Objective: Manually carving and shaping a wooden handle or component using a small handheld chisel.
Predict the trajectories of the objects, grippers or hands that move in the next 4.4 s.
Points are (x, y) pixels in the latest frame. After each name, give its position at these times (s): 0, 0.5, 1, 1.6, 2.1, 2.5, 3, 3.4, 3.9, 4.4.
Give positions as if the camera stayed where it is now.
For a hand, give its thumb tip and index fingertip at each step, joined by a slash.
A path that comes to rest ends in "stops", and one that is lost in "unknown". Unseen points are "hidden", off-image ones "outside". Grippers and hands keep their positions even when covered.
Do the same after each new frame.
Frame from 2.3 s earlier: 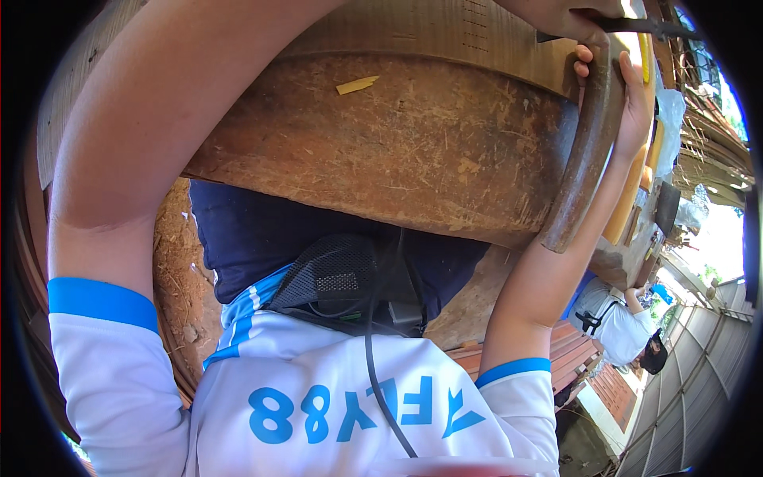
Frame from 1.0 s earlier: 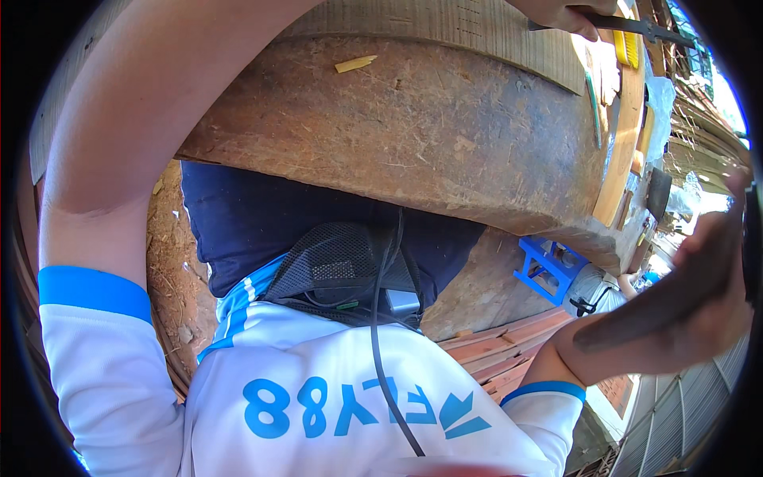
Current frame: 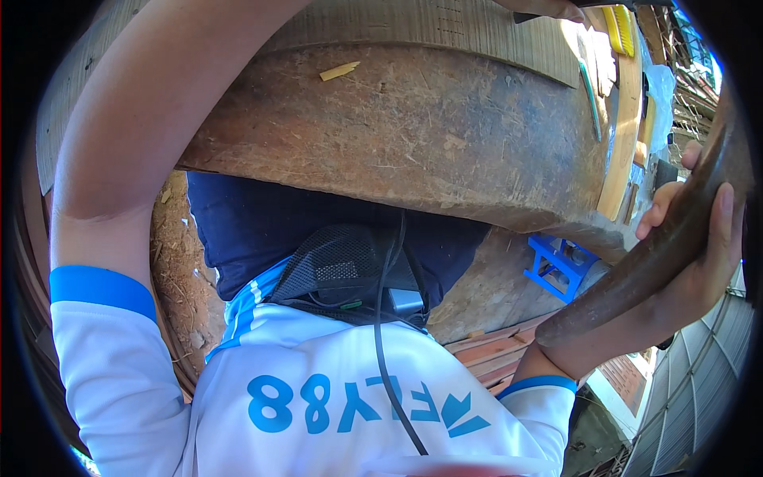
dark wooden mallet stick: (697, 215) hidden hidden (693, 276) (682, 242) (678, 231) (670, 228) (676, 236) (682, 243) (679, 231)
metal chisel: (590, 4) (608, 16) (601, 17) (604, 19) (606, 16) (607, 18) (605, 20) (598, 19) (596, 6) outside
left hand: (560, 9)/outside (565, 17)/outside (563, 19)/outside (563, 23)/outside (565, 21)/outside (562, 21)/outside (565, 24)/outside (563, 26)/outside outside outside

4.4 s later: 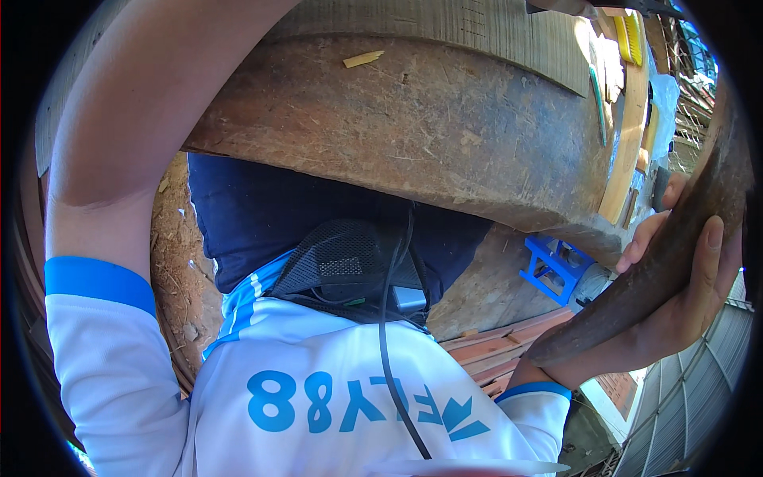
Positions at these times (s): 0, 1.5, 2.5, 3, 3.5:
dark wooden mallet stick: (683, 236) (703, 305) (686, 228) (694, 265) (698, 299)
metal chisel: (610, 2) (612, 7) (614, 13) (618, 15) (621, 22)
left hand: (573, 2)/outside (574, 4)/outside (571, 8)/outside (579, 10)/outside (577, 20)/outside

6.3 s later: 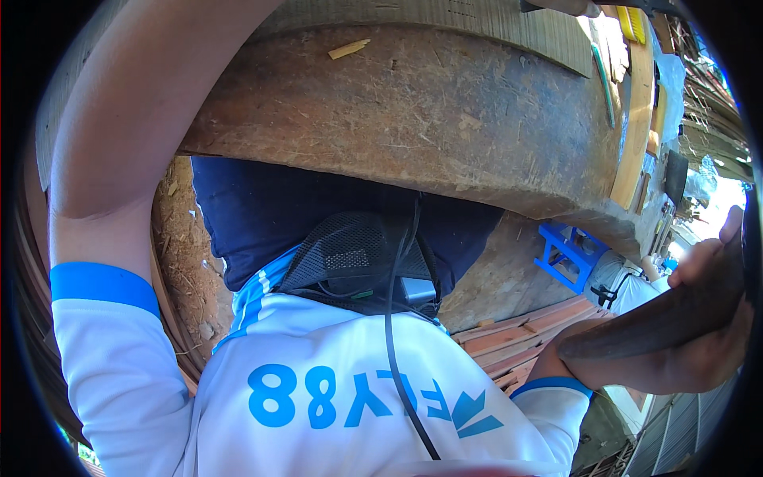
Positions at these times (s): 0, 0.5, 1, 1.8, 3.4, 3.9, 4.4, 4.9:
dark wooden mallet stick: hidden hidden (712, 315) (633, 181) (703, 297) (692, 258) (695, 258) (703, 277)
metal chisel: (614, 1) (613, 2) (536, 2) outside outside (528, 1) outside outside
left hand: (572, 0)/outside (573, 4)/outside outside outside outside outside outside (590, 0)/outside

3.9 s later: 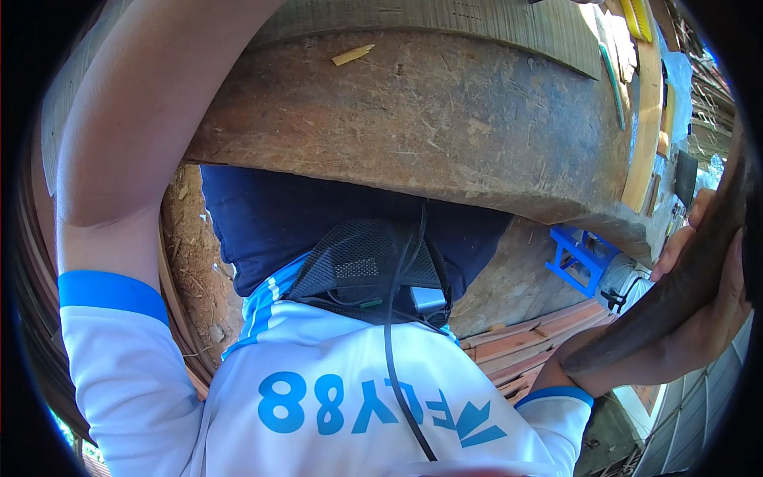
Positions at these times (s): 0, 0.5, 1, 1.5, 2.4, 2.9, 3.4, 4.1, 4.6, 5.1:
dark wooden mallet stick: (703, 268) (706, 267) (713, 285) (690, 252) (690, 244) (687, 214) (706, 252) (701, 166) (636, 14) outside
metal chisel: (536, 2) outside outside (557, 16) (551, 13) (602, 0) (618, 7) outside hidden outside
left hand: outside outside (599, 1)/outside (596, 17)/outside (584, 10)/outside (570, 8)/outside (575, 13)/outside outside outside outside

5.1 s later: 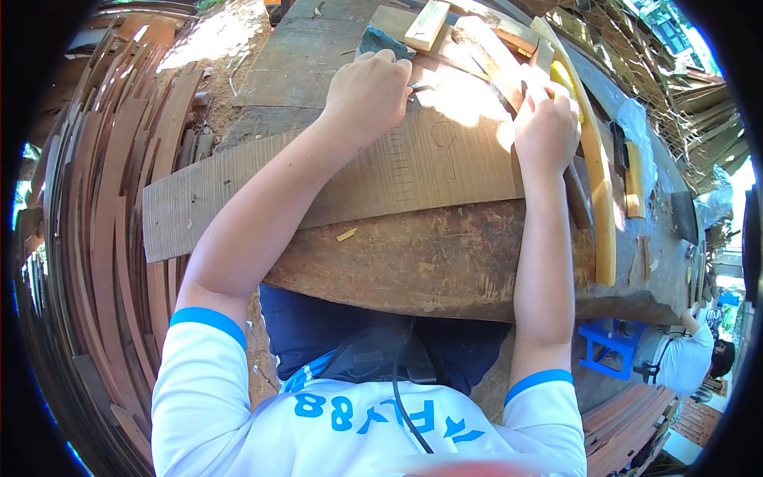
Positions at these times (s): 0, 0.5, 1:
dark wooden mallet stick: (528, 101) (540, 119) (540, 119)
right hand: (525, 104)/(526, 84) (455, 116)/(444, 101) (488, 104)/(478, 101)

